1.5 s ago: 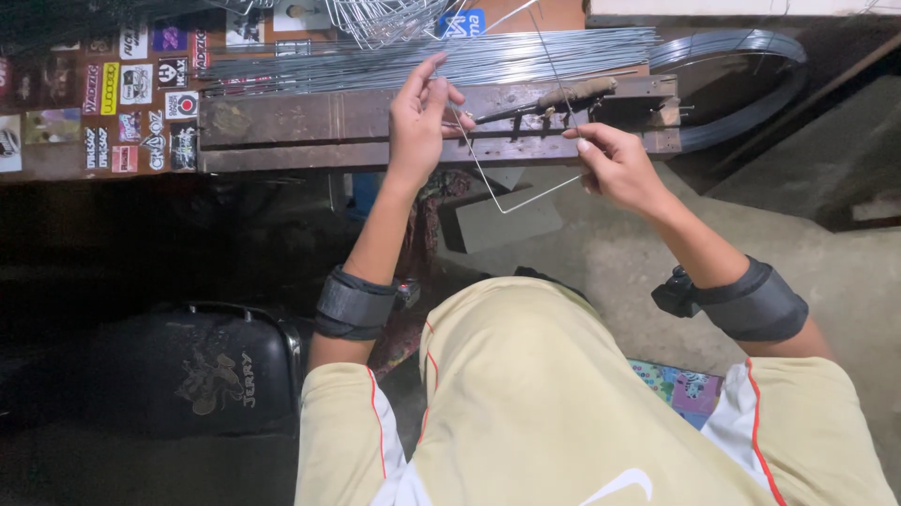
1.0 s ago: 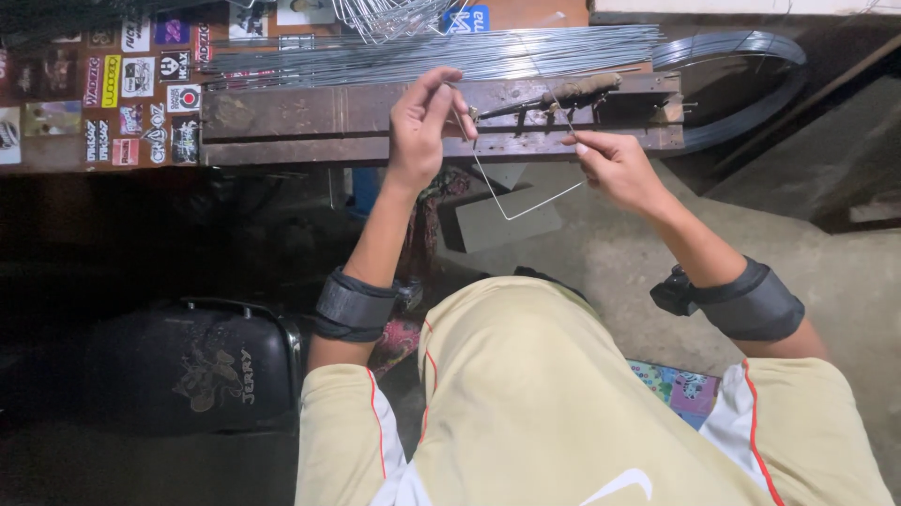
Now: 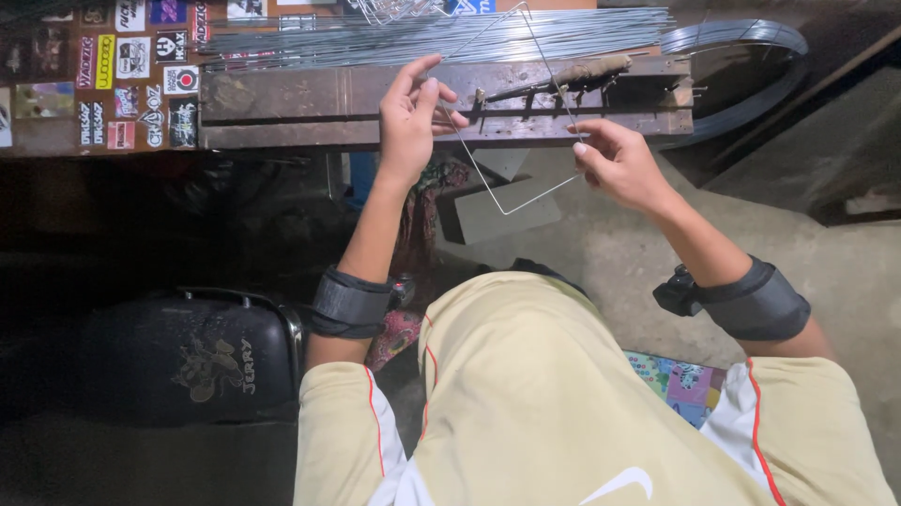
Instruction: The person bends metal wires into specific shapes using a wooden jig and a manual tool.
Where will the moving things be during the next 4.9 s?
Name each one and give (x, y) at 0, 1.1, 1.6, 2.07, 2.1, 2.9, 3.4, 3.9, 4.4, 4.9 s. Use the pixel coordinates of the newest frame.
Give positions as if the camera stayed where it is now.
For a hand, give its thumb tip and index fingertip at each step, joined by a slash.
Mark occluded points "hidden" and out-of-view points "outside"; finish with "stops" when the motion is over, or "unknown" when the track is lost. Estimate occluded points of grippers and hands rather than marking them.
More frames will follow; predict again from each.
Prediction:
rectangular bent wire frame: (511, 110) (507, 107) outside outside outside outside outside outside hidden hidden
left hand: (432, 81)/(438, 56) (422, 83)/(408, 49) (436, 77)/(409, 14) outside outside outside outside outside outside (403, 21)/(395, 5)
right hand: (578, 149)/(569, 134) (594, 137)/(581, 142) (569, 26)/(553, 35) outside outside outside outside outside outside outside

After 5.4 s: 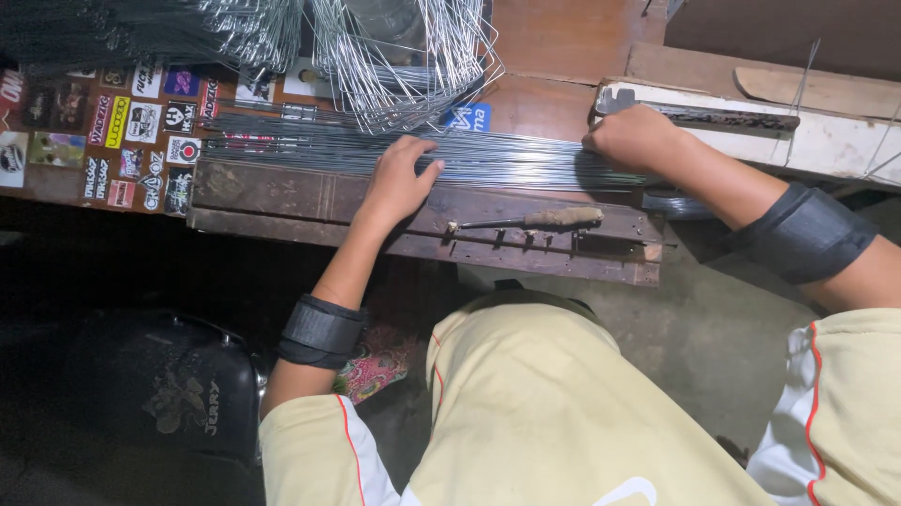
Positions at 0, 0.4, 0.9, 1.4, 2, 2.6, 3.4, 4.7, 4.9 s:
long single metal wire: hidden hidden hidden (525, 159) (592, 194) (671, 246) (714, 254) (679, 265) (680, 263)
left hand: (440, 164)/(434, 145) (438, 162)/(432, 144) (436, 162)/(430, 135) (437, 163)/(435, 144) (444, 190)/(448, 188) (540, 239)/(552, 234) (515, 240)/(524, 234) (525, 276)/(523, 248) (526, 280)/(521, 246)
right hand: (606, 150)/(602, 149) (603, 148)/(599, 147) (641, 144)/(626, 136) (711, 157)/(697, 150) (730, 205)/(733, 202) (658, 246)/(655, 241) (720, 256)/(719, 248) (702, 264)/(710, 257) (705, 263)/(710, 256)

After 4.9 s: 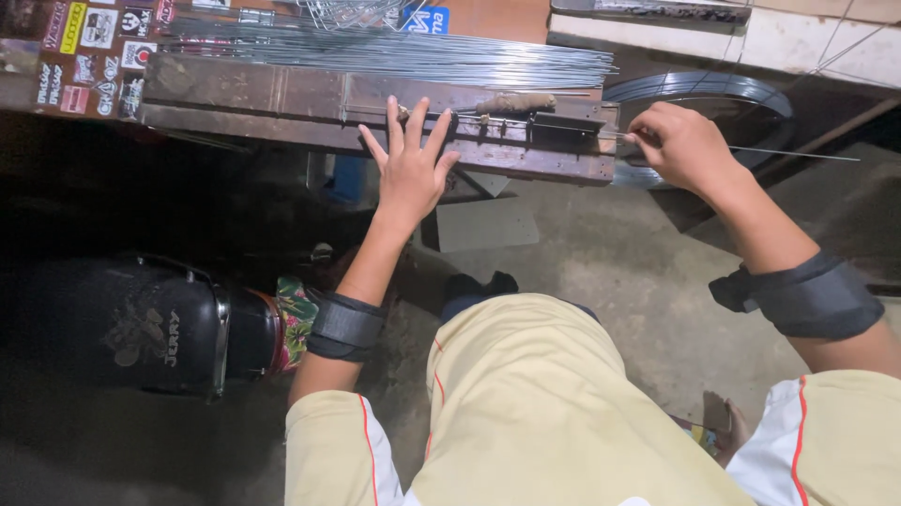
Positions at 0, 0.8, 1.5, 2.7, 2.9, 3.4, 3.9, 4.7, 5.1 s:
bending tool with wrapped handle: (490, 107) (490, 107) (490, 107) (519, 70) (556, 39) (680, 58) (705, 105) (665, 131) (665, 131)
left hand: (456, 155)/(449, 115) (468, 160)/(450, 111) stops
right hand: (629, 139)/(635, 132) (636, 135)/(641, 129) (611, 115)/(619, 91) (537, 76)/(522, 63) (582, 61)/(547, 28) (697, 82)/(692, 59) (691, 112)/(722, 99) (669, 138)/(665, 130) (672, 138)/(668, 130)

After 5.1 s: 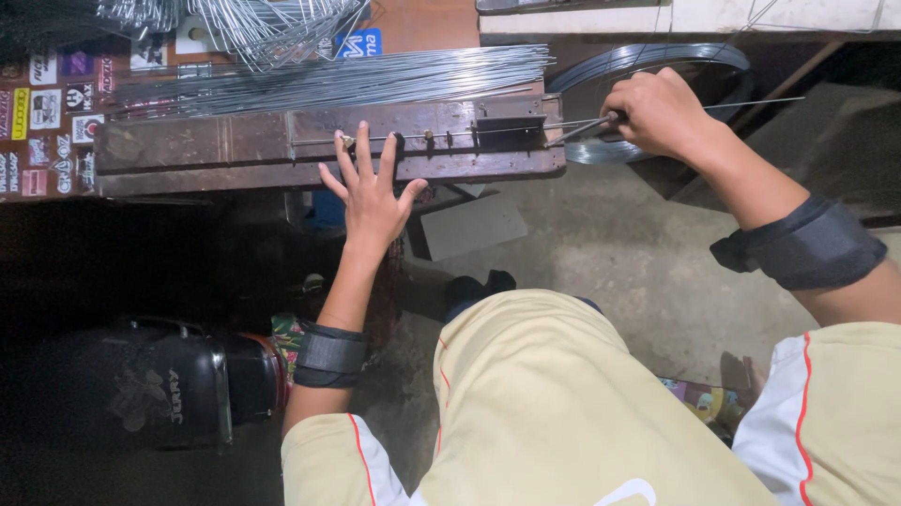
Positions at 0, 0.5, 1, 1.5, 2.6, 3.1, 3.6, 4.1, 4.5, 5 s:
bending tool with wrapped handle: (611, 118) (611, 118) (608, 119) (611, 118) (628, 108) (608, 89) (591, 74) (575, 63) stops
right hand: (618, 124)/(612, 117) (619, 126)/(611, 118) (615, 128)/(610, 121) (617, 129)/(611, 120) (617, 129)/(627, 109) (597, 102)/(632, 76) (590, 93)/(612, 60) (577, 85)/(578, 49) (575, 85)/(562, 50) (574, 90)/(561, 54)

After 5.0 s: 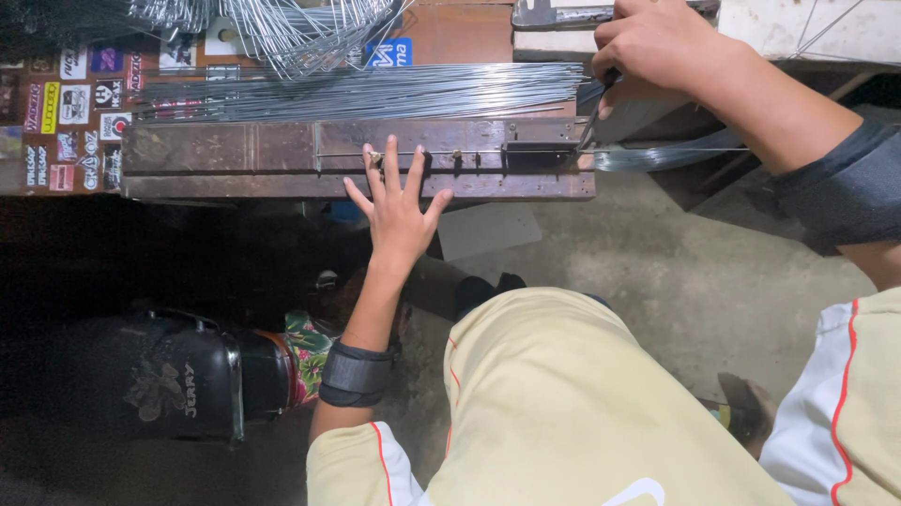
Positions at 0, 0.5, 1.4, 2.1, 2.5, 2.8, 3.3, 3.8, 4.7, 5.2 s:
bending tool with wrapped handle: (607, 83) (598, 81) (594, 78) (585, 78) (581, 79) (578, 80) (586, 81) (601, 89) (615, 101) (617, 103)
right hand: (610, 115)/(598, 77) (602, 110)/(592, 72) (600, 108)/(594, 72) (593, 105)/(589, 71) (589, 108)/(581, 72) (587, 114)/(581, 81) (592, 113)/(589, 82) (598, 117)/(602, 83) (611, 122)/(619, 81) (611, 126)/(626, 90)

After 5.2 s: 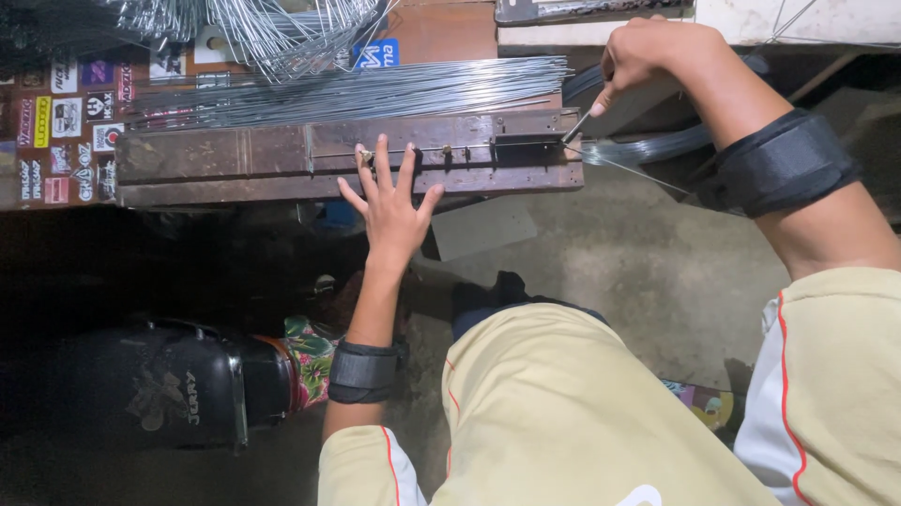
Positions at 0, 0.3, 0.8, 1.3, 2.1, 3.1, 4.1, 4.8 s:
bending tool with wrapped handle: (604, 94) (607, 95) (612, 104) (615, 108) (616, 110) (620, 123) (618, 145) (614, 147)
right hand: (599, 117)/(612, 81) (600, 120)/(617, 88) (605, 124)/(629, 97) (604, 127)/(628, 103) (605, 128)/(627, 106) (602, 132)/(641, 138) (598, 145)/(634, 163) (593, 146)/(622, 164)

